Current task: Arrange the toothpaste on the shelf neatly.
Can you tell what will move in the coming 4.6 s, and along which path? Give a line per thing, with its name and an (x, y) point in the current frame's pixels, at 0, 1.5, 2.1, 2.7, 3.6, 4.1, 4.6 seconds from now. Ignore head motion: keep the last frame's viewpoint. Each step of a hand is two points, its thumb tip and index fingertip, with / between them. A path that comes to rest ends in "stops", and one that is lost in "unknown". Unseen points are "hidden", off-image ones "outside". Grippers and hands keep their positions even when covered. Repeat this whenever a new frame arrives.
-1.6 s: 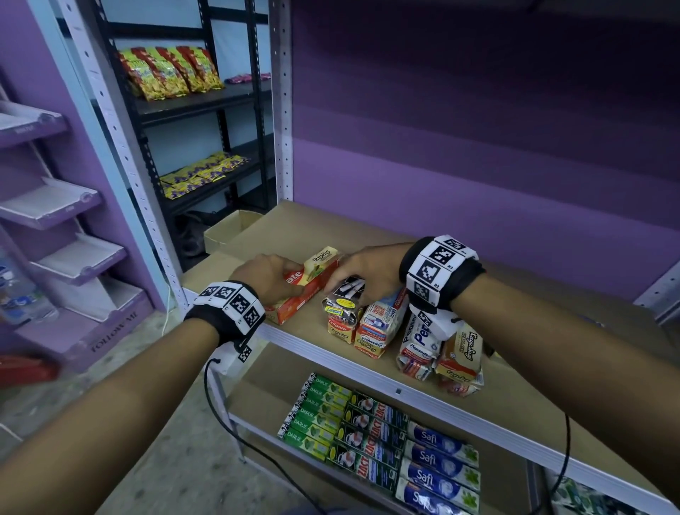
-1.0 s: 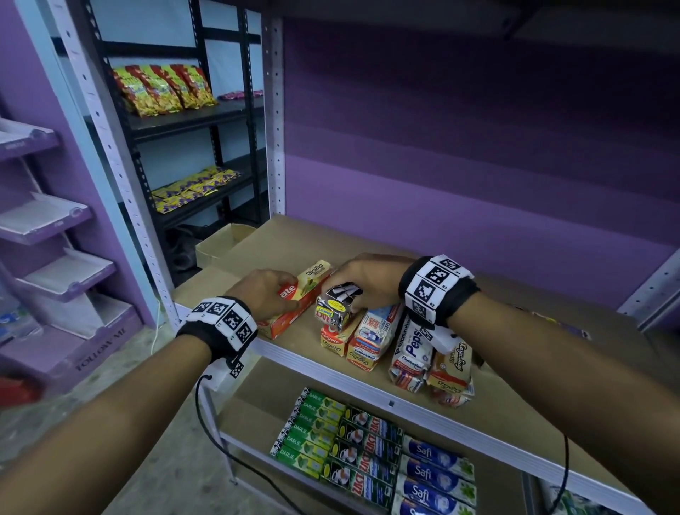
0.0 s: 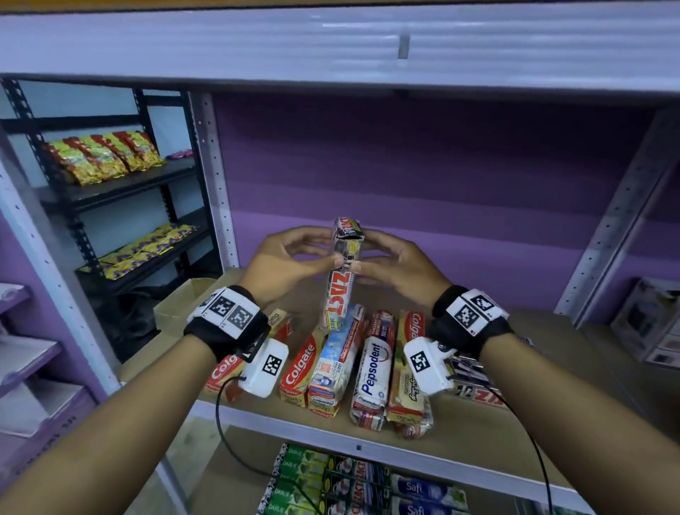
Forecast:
black Zact toothpaste box: (342, 274) (501, 434) (521, 448) stops
left hand: (340, 261)/(335, 235) (478, 448)/(475, 403) (474, 455)/(472, 412) (474, 452)/(470, 410) (485, 461)/(475, 414) stops
right hand: (352, 266)/(349, 233) (538, 464)/(508, 417) (512, 404)/(503, 385) (485, 338)/(486, 317) (496, 354)/(488, 331) (506, 368)/(490, 345) (505, 367)/(482, 355)

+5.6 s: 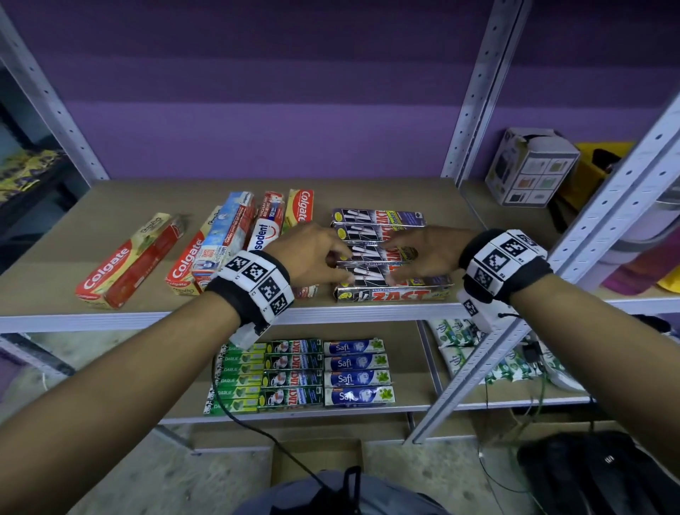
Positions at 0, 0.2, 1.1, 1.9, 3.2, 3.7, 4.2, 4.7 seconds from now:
black Zact toothpaste box: (393, 287) (376, 282) stops
light blue toothpaste box: (225, 234) (225, 234) (204, 235) (121, 228) (64, 234) (54, 231) (50, 223) (44, 214)
red and gold Colgate box: (189, 255) (189, 255) (189, 255) (189, 255) hidden (103, 262) (82, 265) (82, 265)
red and gold Colgate box: (212, 281) (212, 281) (212, 281) (212, 281) (212, 281) (212, 281) (212, 281) (219, 255)
red and gold Colgate box: (300, 218) (300, 218) (281, 239) (211, 225) (140, 248) (111, 229) (133, 244) (129, 252)
white and red Pepsodent box: (266, 226) (266, 226) (266, 226) (266, 226) (266, 226) (266, 226) (266, 226) (248, 241)
left hand: (353, 277)/(350, 258) (315, 241)/(319, 234) (239, 239)/(227, 211) (167, 230)/(165, 201) (135, 234)/(131, 212) (131, 235)/(128, 212) (174, 220)/(178, 213) (242, 248)/(236, 230)
right hand: (385, 280)/(381, 242) (370, 249)/(366, 233) (270, 239)/(273, 217) (216, 211)/(227, 196) (170, 234)/(182, 224) (166, 236)/(174, 226) (230, 210)/(221, 207) (271, 220)/(268, 212)

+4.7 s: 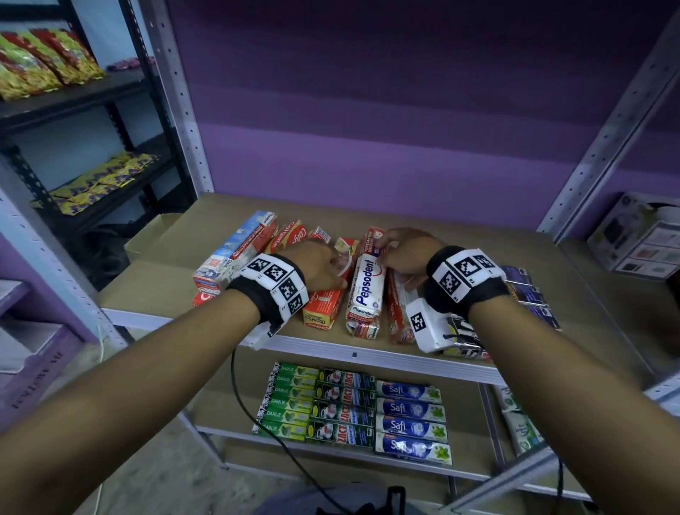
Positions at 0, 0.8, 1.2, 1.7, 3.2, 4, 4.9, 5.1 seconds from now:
red and gold Colgate box: (330, 287) (315, 255) (268, 234) (263, 232) (260, 239) stops
white and red Pepsodent box: (368, 279) (366, 282) (323, 253) (272, 258) (307, 239) stops
white and red Pepsodent box: (362, 326) (362, 326) (362, 326) (362, 326) (366, 292) (368, 305) (381, 300) (379, 298)
white and red Pepsodent box: (401, 310) (401, 310) (401, 310) (401, 310) (401, 310) (409, 280) (413, 229) (412, 228)
left hand: (347, 280)/(338, 260) (328, 256)/(318, 225) (285, 233)/(279, 205) (275, 243)/(271, 219) (362, 287)/(385, 276) (345, 306)/(353, 284) (347, 306)/(364, 286) (346, 308)/(361, 286)
right hand: (382, 258)/(375, 249) (352, 271)/(353, 255) (320, 248)/(321, 228) (289, 243)/(286, 229) (427, 272)/(427, 266) (385, 304)/(409, 297) (404, 222)/(423, 184) (394, 233)/(416, 207)

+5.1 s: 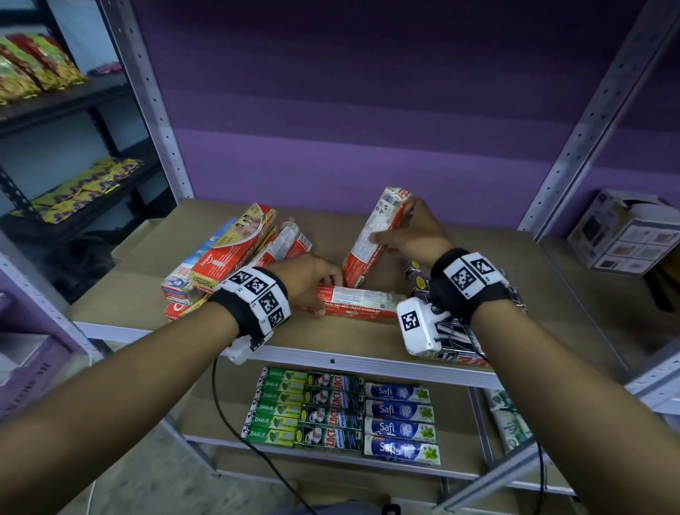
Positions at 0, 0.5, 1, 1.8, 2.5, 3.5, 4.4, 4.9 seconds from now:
white and red Pepsodent box: (356, 303) (353, 316) (350, 311) (353, 311) (351, 311) (364, 279) (364, 275) (374, 277)
white and red Pepsodent box: (375, 236) (378, 240) (367, 247) (367, 261) (356, 284) (360, 257) (354, 253) (354, 252)
left hand: (323, 314)/(338, 291) (321, 326)/(329, 298) (319, 312)/(325, 270) (313, 315)/(319, 274) (316, 314)/(328, 276) (322, 277)/(335, 244) (333, 272)/(343, 250) (364, 285)/(376, 266)
right hand: (369, 237)/(391, 211) (374, 245)/(385, 215) (361, 251)/(351, 204) (388, 264)/(381, 247) (382, 320)/(363, 286) (393, 285)/(372, 257) (389, 271)/(383, 262) (448, 269)/(438, 253)

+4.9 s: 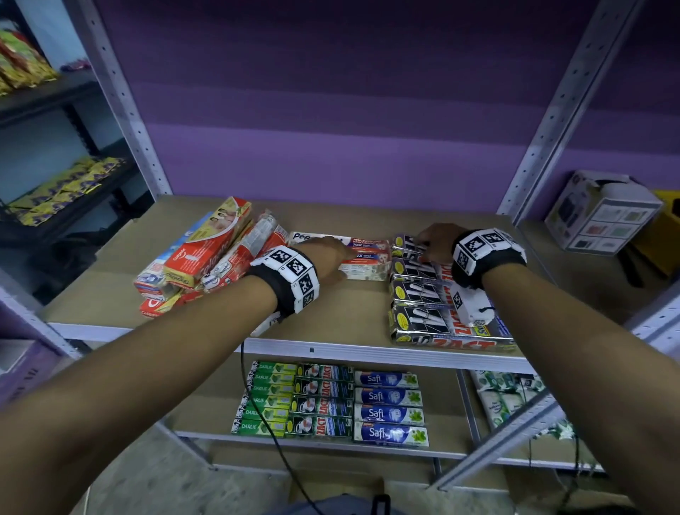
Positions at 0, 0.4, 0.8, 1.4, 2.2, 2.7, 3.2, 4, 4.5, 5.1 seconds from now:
red and gold Colgate box: (207, 241) (207, 241) (207, 241) (207, 241) (207, 241) (213, 235) (206, 243) (200, 255) (211, 249) (211, 233)
white and red Pepsodent box: (240, 251) (240, 251) (240, 251) (240, 251) (240, 251) (240, 251) (234, 262) (252, 263) (286, 232) (328, 271)
white and red Pepsodent box: (351, 265) (352, 267) (334, 261) stops
left hand: (342, 274)/(354, 254) (348, 274)/(352, 258) (381, 316)/(382, 279) (406, 338)/(399, 286) (364, 296)/(360, 287) (223, 246)/(228, 238) (203, 247)/(214, 230) (205, 254)/(220, 241) (237, 254)/(242, 246) (266, 252)/(273, 240)
right hand: (426, 255)/(417, 240) (421, 264)/(411, 249) (415, 286)/(408, 259) (433, 306)/(413, 267) (411, 264)/(396, 260) (313, 245)/(298, 237) (266, 247)/(245, 242) (270, 255)/(252, 246) (302, 246)/(296, 225) (329, 283)/(334, 260)

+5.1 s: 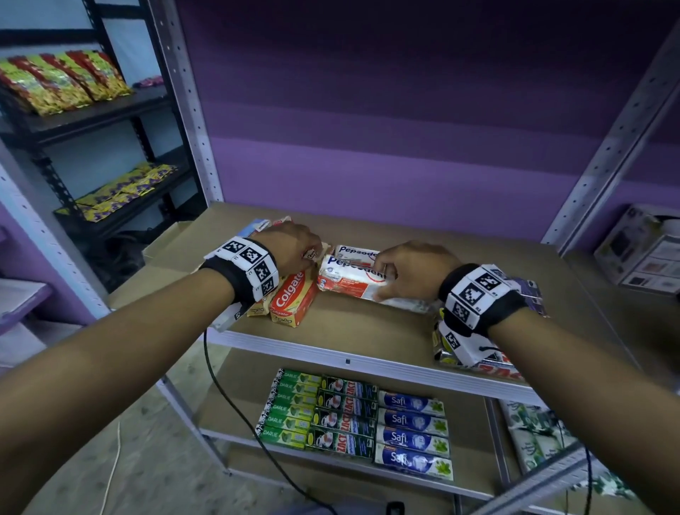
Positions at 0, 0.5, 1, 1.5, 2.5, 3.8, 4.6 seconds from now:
white and red Pepsodent box: (372, 285) (373, 296) (382, 298) (382, 299) (385, 299) (385, 300) (373, 296)
left hand: (312, 261)/(319, 250) (338, 278)/(338, 259) (346, 304)/(362, 270) (346, 300)/(352, 270) (375, 307)/(374, 269) (377, 301)/(376, 272) (314, 266)/(316, 257)
right hand: (372, 296)/(376, 274) (371, 307)/(374, 280) (405, 277)/(389, 258) (401, 277)/(385, 261) (452, 277)/(441, 263) (433, 349)/(433, 281) (391, 277)/(377, 258)

